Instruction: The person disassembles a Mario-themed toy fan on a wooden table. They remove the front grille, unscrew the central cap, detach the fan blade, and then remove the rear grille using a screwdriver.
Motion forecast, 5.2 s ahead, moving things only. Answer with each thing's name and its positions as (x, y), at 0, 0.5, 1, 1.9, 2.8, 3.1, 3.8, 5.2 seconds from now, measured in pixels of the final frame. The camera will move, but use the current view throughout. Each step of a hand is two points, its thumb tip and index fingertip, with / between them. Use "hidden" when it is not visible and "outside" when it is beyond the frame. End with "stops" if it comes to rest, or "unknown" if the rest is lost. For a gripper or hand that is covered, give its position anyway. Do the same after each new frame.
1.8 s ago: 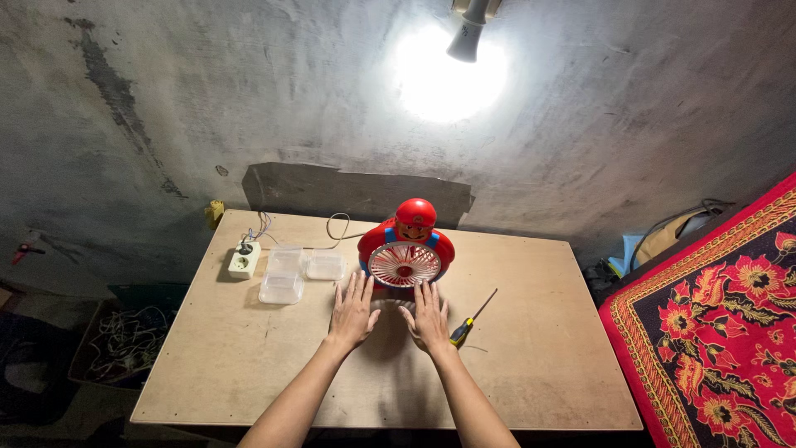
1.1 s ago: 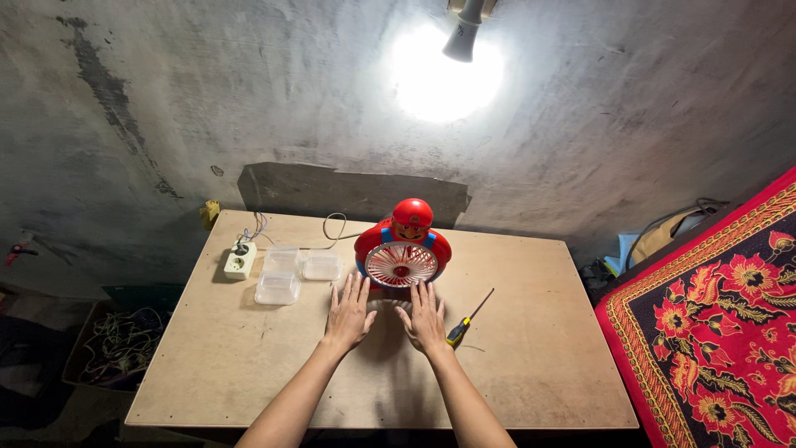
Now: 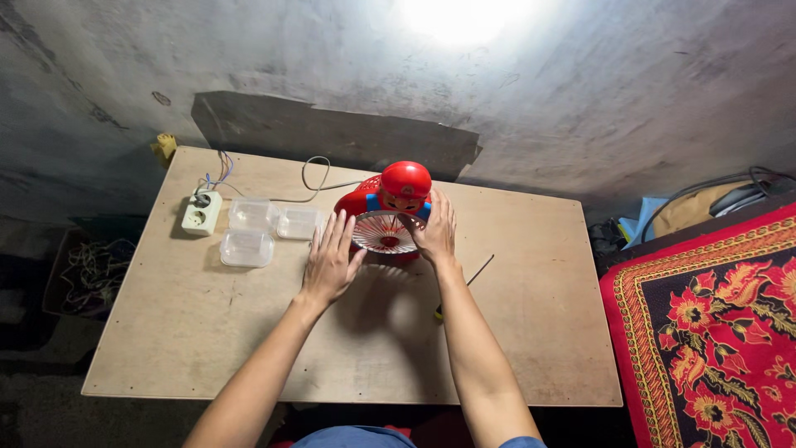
Mario-themed toy fan: (388, 217) (390, 215) (397, 244) (392, 271) (362, 258) stops
round red center cap: (389, 241) (389, 240) (397, 256) (394, 275) (381, 266) stops
gray power plug with cord: (200, 199) (200, 199) (200, 199) (200, 199) (200, 199) (200, 199) (202, 208) (254, 185)
left hand: (364, 253)/(350, 216) (363, 215)/(350, 181) (366, 218)/(355, 189) (361, 242)/(349, 224) (251, 229)/(229, 211) (194, 223)/(169, 200) (196, 230)/(172, 210) (198, 221)/(171, 198)
right hand: (399, 216)/(432, 185) (403, 217)/(430, 193) (410, 215)/(430, 194) (402, 236)/(421, 226) (282, 218)/(288, 194) (211, 207)/(207, 184) (202, 209)/(206, 209) (252, 181)/(255, 174)

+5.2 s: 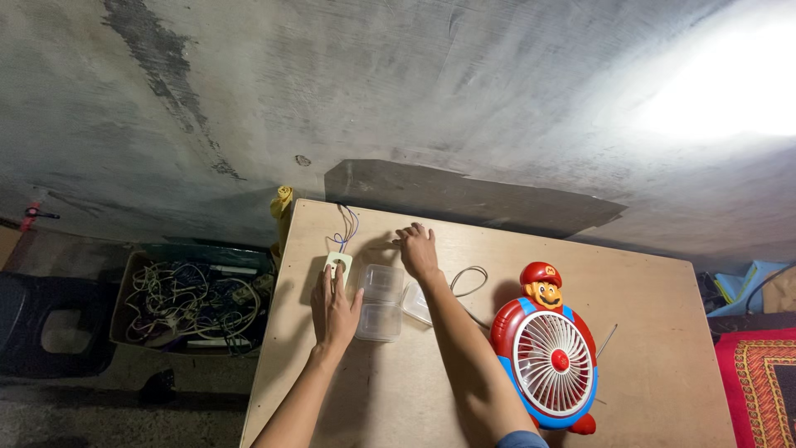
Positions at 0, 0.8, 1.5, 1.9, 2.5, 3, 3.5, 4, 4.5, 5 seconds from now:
round red center cap: (561, 361) (561, 361) (541, 342) (546, 345) (549, 348) (541, 349) (554, 350) (545, 349) (554, 350) (552, 353)
gray power plug with cord: (396, 243) (388, 214) stops
left hand: (361, 290)/(336, 265) (416, 299)/(403, 265) (531, 377)/(521, 320) (533, 378)/(528, 323) (542, 370)/(543, 321) (530, 349)/(551, 347) (556, 360)/(545, 337) (534, 349)/(552, 351) (553, 359)/(550, 335) (546, 367)/(573, 339)
right hand: (399, 240)/(398, 232) (453, 293)/(462, 274) (538, 347)/(547, 336) (542, 354)/(546, 346) (553, 370)/(569, 325) (545, 381)/(561, 336) (548, 382)/(566, 340) stops

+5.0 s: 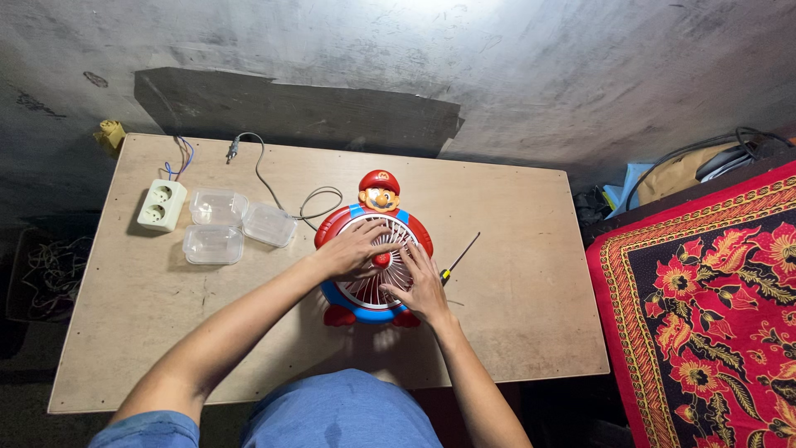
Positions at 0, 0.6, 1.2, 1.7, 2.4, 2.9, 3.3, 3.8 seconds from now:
left hand: (379, 275)/(402, 243) (386, 268)/(382, 242) (374, 276)/(401, 250) (385, 268)/(383, 247) (369, 265)/(401, 252) (386, 269)/(385, 247) (390, 267)/(375, 244) (378, 266)/(391, 254)

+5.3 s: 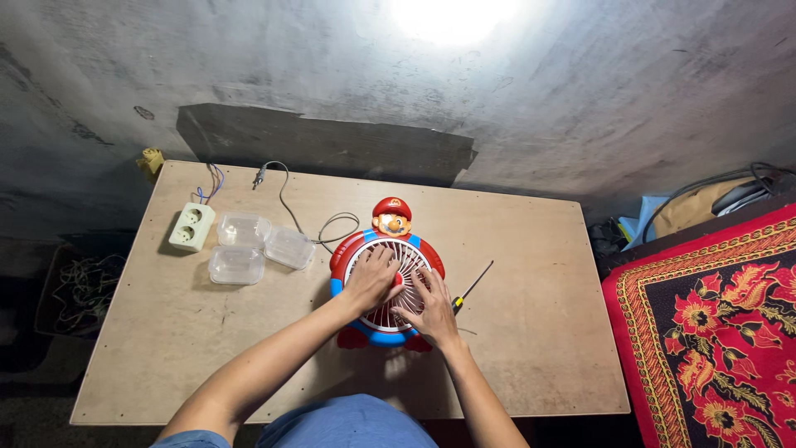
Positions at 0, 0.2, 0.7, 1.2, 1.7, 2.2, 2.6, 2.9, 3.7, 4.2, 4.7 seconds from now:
round red center cap: (396, 280) (394, 280) (393, 282) (394, 279) (393, 282) (394, 280) (393, 280) (392, 281) (373, 260) (302, 281) (221, 304)
left hand: (401, 288)/(393, 269) (404, 290)/(389, 263) (384, 288)/(404, 278) (400, 292)/(388, 264) (383, 290)/(402, 285) (396, 290)/(391, 276) (406, 289)/(383, 269) (389, 296)/(406, 264) (366, 268)/(377, 255) (296, 282)/(318, 275) (189, 314)/(175, 299)
right hand: (394, 312)/(414, 272) (395, 313)/(413, 272) (393, 313)/(413, 273) (394, 312)/(413, 273) (394, 312)/(412, 271) (392, 312)/(412, 271) (399, 314)/(411, 272) (392, 313)/(412, 272) (387, 298)/(405, 258) (306, 295)/(304, 264) (229, 317)/(228, 292)

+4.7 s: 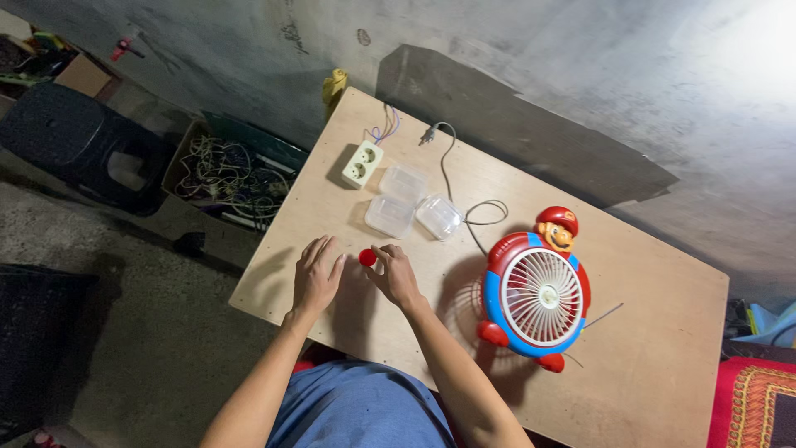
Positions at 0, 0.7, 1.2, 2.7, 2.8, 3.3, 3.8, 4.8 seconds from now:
round red center cap: (368, 258) (353, 267) stops
black and yellow screwdriver: (585, 327) (585, 327) (585, 327) (622, 334) (618, 328) (648, 287) (664, 307) (624, 312)
left hand: (342, 257)/(332, 237) (377, 247)/(373, 223) (494, 290)/(501, 265) (588, 288)/(601, 285) (583, 288)/(601, 285) (595, 278)/(607, 269) (548, 318)/(556, 280) (532, 325)/(543, 292)
right hand: (368, 270)/(373, 246) (395, 259)/(414, 233) (539, 307)/(557, 294) (618, 343)/(620, 320) (621, 338)/(621, 317) (690, 319)/(666, 283) (683, 310)/(692, 291) (625, 318)/(637, 299)

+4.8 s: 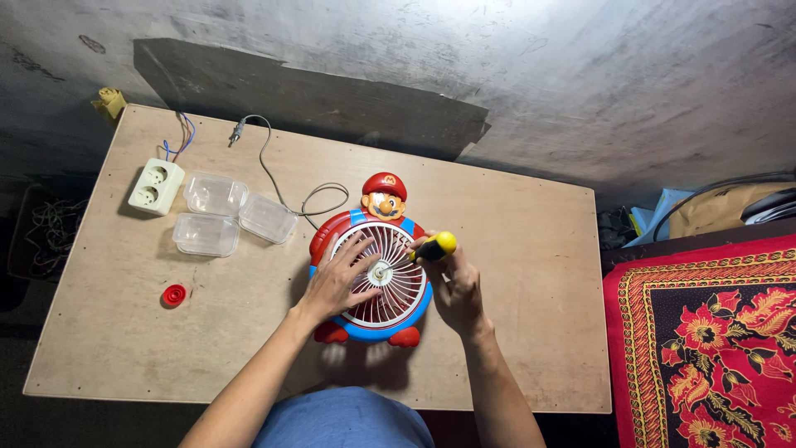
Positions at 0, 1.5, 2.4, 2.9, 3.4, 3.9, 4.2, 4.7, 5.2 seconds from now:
left hand: (378, 294)/(378, 256) (396, 274)/(400, 254) (404, 260)/(410, 240) (385, 301)/(366, 237) (384, 300)/(367, 237) (382, 300)/(368, 236) (382, 300)/(370, 236) (387, 275)/(398, 254) (388, 268)/(395, 255)
right hand: (423, 259)/(426, 236) (423, 257)/(429, 255) (402, 251)/(424, 230) (410, 270)/(425, 232) (402, 253)/(424, 232) (417, 261)/(428, 232) (416, 251)/(430, 232) (417, 259)/(423, 236) (419, 254)/(431, 227)

